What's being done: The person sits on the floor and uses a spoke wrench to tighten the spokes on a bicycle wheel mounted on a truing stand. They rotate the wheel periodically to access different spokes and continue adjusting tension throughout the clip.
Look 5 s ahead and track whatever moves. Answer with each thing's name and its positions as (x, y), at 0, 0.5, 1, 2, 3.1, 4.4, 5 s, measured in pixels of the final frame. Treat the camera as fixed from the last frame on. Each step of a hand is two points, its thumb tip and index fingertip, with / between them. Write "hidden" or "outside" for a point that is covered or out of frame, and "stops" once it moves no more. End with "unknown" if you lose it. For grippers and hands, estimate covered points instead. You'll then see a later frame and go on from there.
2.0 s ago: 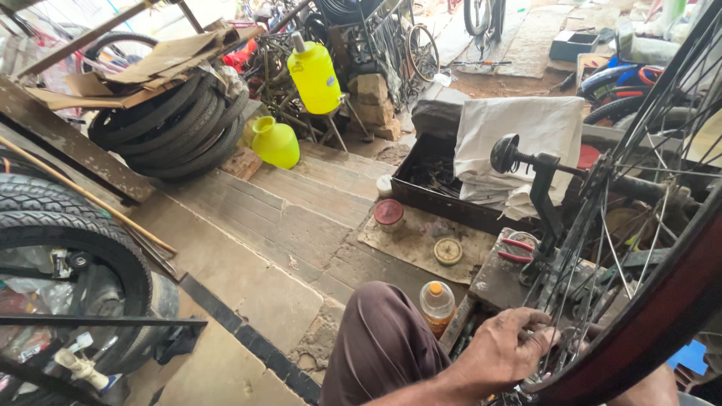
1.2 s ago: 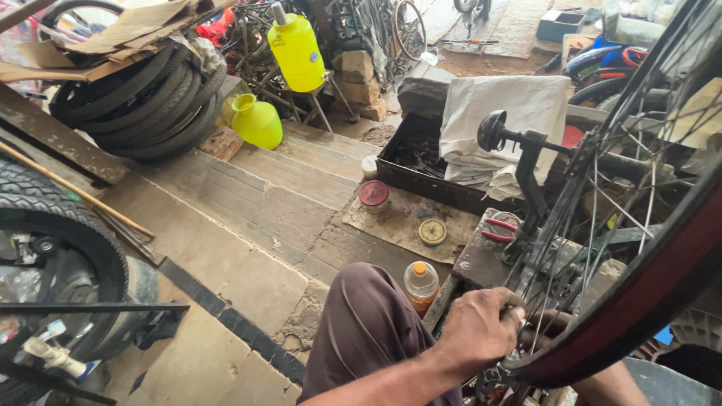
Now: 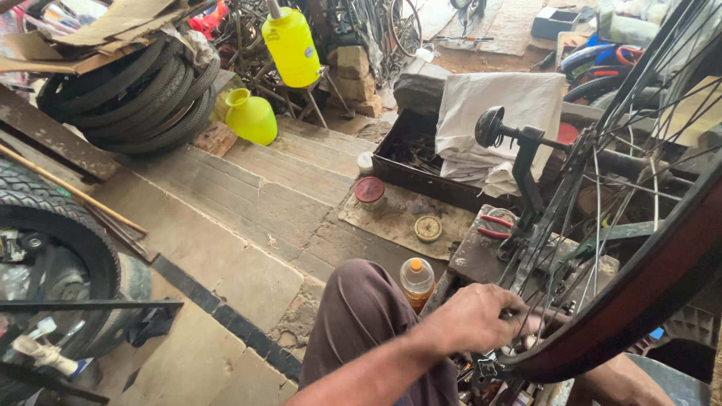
bicycle wheel with black rim and red rim tape: (626, 189) (616, 191) (618, 188) (615, 192) (630, 198) (550, 242) (539, 210)
small round metal spoke wrench: (519, 317) (516, 305) (519, 312) (523, 324) hidden (516, 379) (509, 357)
left hand: (541, 328)/(522, 316) (537, 308)/(523, 302) (534, 302)/(519, 292) (529, 331)/(524, 327) (528, 307)/(509, 310) (486, 330)/(495, 314) (461, 322)/(466, 323)
right hand: (519, 324)/(511, 304) (518, 320)/(515, 302) (542, 313)/(529, 295) (522, 317)/(530, 311) (534, 343)/(526, 319) (503, 396)/(501, 389) (546, 384)/(542, 377)

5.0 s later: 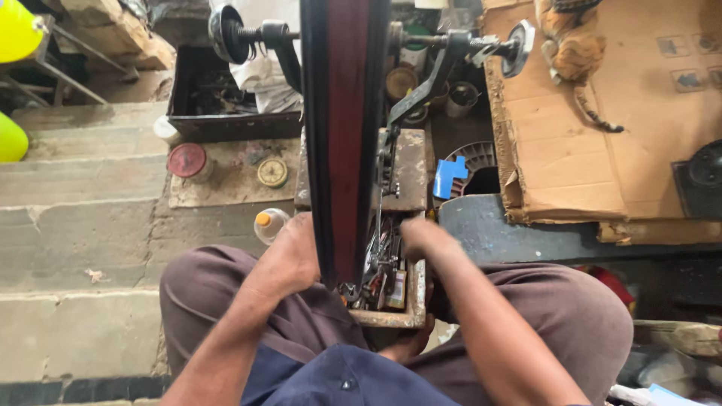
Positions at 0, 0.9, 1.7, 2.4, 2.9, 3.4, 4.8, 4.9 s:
bicycle wheel with black rim and red rim tape: (347, 113) (280, 118) (281, 124) (279, 119) (278, 116) (288, 122) (276, 115) (282, 116)
small round metal spoke wrench: (382, 253) (348, 230) (338, 240) (340, 241) (339, 238) (366, 210) (348, 249) (350, 255)
left hand: (329, 249)/(334, 248) (322, 223)/(330, 206) (323, 219)/(335, 225) (337, 229)/(330, 229) (329, 214)/(339, 221) (332, 227)/(342, 228) (350, 239)/(341, 226) (352, 237)/(327, 232)
right hand: (417, 254)/(413, 250) (362, 234)/(347, 214) (344, 244)/(336, 227) (344, 249)/(343, 246) (347, 235)/(331, 224) (374, 224)/(356, 195) (359, 262)/(357, 241) (362, 268)/(360, 247)

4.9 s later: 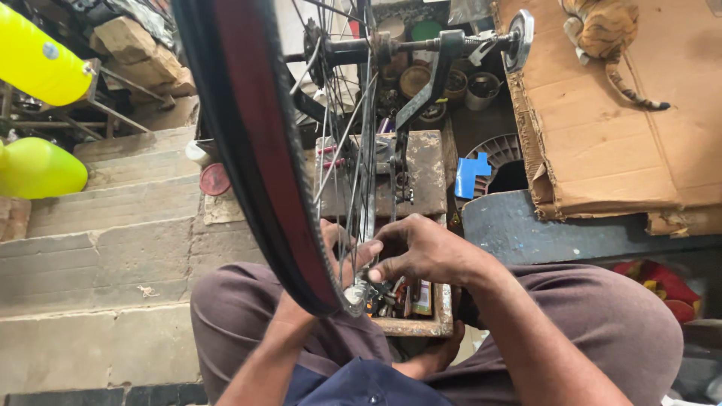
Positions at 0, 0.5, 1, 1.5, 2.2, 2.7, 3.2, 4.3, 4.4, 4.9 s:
bicycle wheel with black rim and red rim tape: (291, 133) (283, 135) (290, 134) (290, 118) (322, 79) (326, 82) (349, 96) stops
small round metal spoke wrench: (368, 266) (382, 233) (360, 252) (358, 263) (364, 260) (375, 237) hidden hidden (385, 245) (387, 250)
left hand: (369, 247)/(345, 243) (339, 229)/(339, 208) (347, 232)/(347, 224) (337, 263)/(345, 244) (358, 265)/(352, 244) (352, 254)/(352, 233) (372, 254)/(359, 240) (377, 264)/(370, 259) (378, 250)/(371, 247) (390, 247)/(370, 245)
right hand: (379, 279)/(378, 256) (373, 233)/(369, 224) (372, 264)/(366, 242) (368, 267)/(379, 257) (363, 265)/(366, 255) (371, 238)/(368, 227) (382, 258)/(375, 237) (366, 254)/(354, 233) (377, 268)/(358, 244) (385, 261)/(379, 244)

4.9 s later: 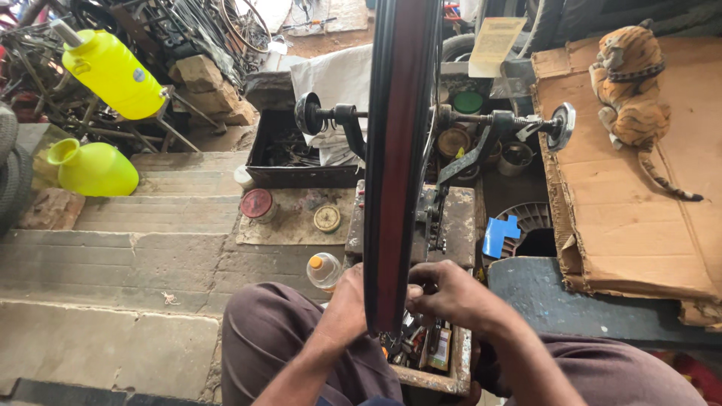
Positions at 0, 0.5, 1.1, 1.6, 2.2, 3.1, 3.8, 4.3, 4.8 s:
bicycle wheel with black rim and red rim tape: (400, 147) (396, 150) (392, 150) (400, 148) (384, 147) (397, 138) (420, 136) (428, 135) (419, 136)
small round metal spoke wrench: (412, 293) (408, 271) hidden hidden (396, 290) hidden hidden hidden hidden
left hand: (417, 291)/(397, 286) (393, 284)/(388, 269) (389, 283)/(385, 281) (401, 299)/(395, 294) (391, 293)/(398, 288) (400, 287)/(390, 277) (400, 284)/(403, 285) (392, 272)/(406, 257) (402, 286)/(402, 277)
right hand: (409, 304)/(404, 287) (408, 269)/(405, 257) (403, 294)/(402, 282) (404, 306)/(395, 274) (393, 291)/(396, 287) (402, 289)/(394, 274) (402, 285)/(399, 275) (415, 317)/(400, 286) (412, 304)/(398, 279)

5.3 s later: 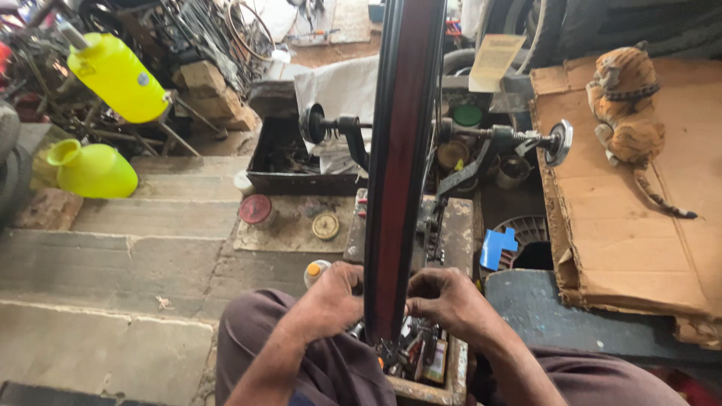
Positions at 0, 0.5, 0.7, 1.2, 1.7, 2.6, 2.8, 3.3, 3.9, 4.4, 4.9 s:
bicycle wheel with black rim and red rim tape: (403, 156) (396, 161) (395, 161) (388, 162) (389, 162) (413, 165) (402, 166) (400, 168) (391, 174) (389, 175) (370, 179)
small round metal spoke wrench: hidden (403, 319) (400, 314) (406, 295) hidden hidden hidden hidden hidden (417, 290) (390, 292)
left hand: (394, 304)/(394, 304) (406, 309)/(397, 306) (401, 320)/(389, 304) (379, 281)/(381, 283) (381, 295)/(383, 285) (404, 304)/(405, 286) (397, 306)/(396, 295) (389, 305)/(388, 296) (387, 307)/(383, 304) (404, 301)/(405, 287) (385, 293)/(383, 285)
right hand: (398, 310)/(402, 297) (410, 330)/(408, 312) (394, 321)/(403, 312) (407, 293)/(400, 279) (400, 314)/(388, 281) (405, 310)/(397, 286) (395, 293)/(395, 274) (400, 314)/(389, 293) (395, 304)/(397, 290) (393, 307)/(389, 290) (385, 295)/(382, 288)

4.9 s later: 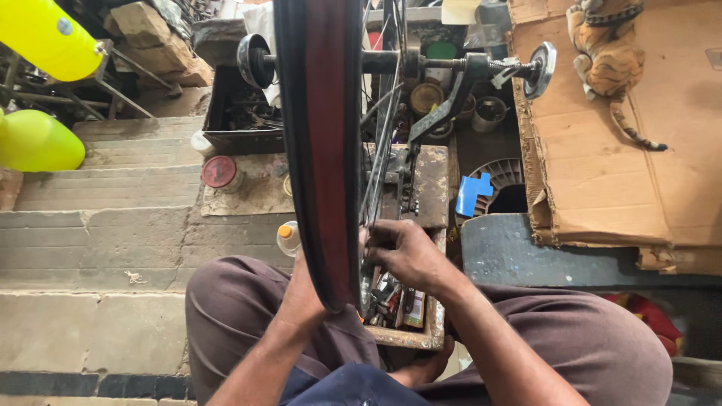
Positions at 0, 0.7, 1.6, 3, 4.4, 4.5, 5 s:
bicycle wheel with black rim and red rim tape: (336, 130) (341, 132) (333, 135) (317, 138) (290, 143) (269, 143) (270, 142)
small round metal spoke wrench: (367, 248) (387, 234) (372, 254) (368, 249) (360, 258) (361, 263) (362, 264)
left hand: (360, 250)/(359, 242) (361, 260)/(356, 240) (368, 265)/(369, 245) (356, 239)/(358, 227) (367, 228)/(363, 241) (356, 242)/(356, 241) (370, 245)/(346, 243)
right hand: (361, 251)/(358, 245) (387, 237)/(394, 231) (380, 255)/(384, 245) (377, 246)/(363, 234) (372, 256)/(364, 239) (366, 264)/(355, 247) (361, 280)/(348, 248)

